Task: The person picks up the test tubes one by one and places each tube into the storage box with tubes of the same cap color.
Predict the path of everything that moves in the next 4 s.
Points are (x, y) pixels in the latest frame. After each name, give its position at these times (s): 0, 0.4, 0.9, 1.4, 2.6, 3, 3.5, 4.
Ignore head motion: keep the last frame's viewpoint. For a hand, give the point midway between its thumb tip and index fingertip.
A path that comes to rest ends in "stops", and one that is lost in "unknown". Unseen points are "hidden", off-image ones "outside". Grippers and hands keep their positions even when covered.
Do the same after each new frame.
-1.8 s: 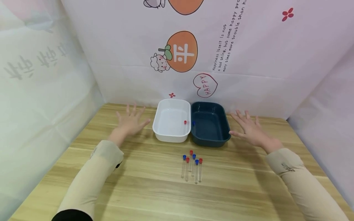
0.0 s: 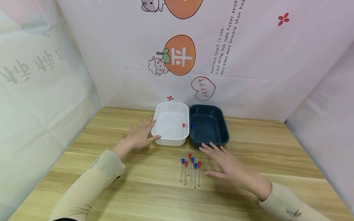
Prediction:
clear test tube with red cap: (199, 174) (199, 174) (199, 174) (199, 174) (199, 171) (195, 167) (191, 154) (186, 139)
right hand: (205, 160) (203, 165) (201, 171) (200, 173) (199, 169) (197, 166) (193, 152) (188, 138)

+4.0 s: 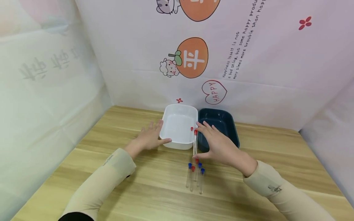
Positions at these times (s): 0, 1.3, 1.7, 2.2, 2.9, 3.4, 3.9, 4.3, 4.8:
clear test tube with red cap: (195, 143) (183, 128) (183, 128) (181, 130) (182, 132) stops
right hand: (198, 143) (186, 128) (186, 129) (184, 130) (186, 133) (186, 134) (186, 131) (185, 126) (188, 124)

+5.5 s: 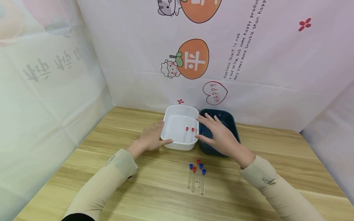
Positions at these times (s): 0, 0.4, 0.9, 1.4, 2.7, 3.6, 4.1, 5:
clear test tube with blue cap: (203, 182) (203, 182) (203, 182) (203, 182) (204, 182) (205, 178) (208, 165) (212, 140)
right hand: (200, 128) (204, 143) (210, 163) (209, 178) (205, 179) (206, 175) (211, 164) (214, 139)

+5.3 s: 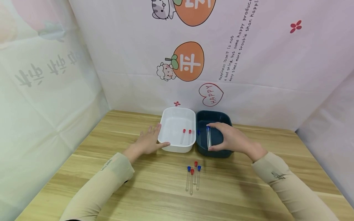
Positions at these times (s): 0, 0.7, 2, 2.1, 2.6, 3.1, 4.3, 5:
clear test tube with blue cap: (209, 138) (210, 133) (203, 138) stops
right hand: (211, 137) (212, 133) (205, 139) (205, 139) (205, 137) (204, 133) (215, 137) (204, 165)

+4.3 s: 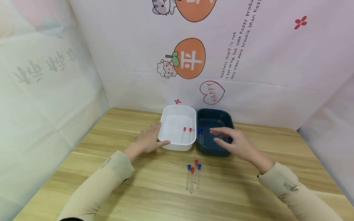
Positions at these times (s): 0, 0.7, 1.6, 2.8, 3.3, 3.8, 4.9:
clear test tube with blue cap: (199, 176) (199, 176) (199, 177) (200, 177) (203, 172) (208, 156) (211, 136)
right hand: (216, 136) (205, 164) (201, 176) (202, 176) (205, 170) (210, 155) (213, 135)

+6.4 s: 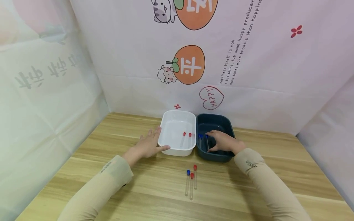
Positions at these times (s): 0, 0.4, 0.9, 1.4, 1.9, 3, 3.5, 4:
right hand: (210, 143) (210, 142) (209, 142) (207, 142) (208, 142) (210, 132) (211, 142) (204, 165)

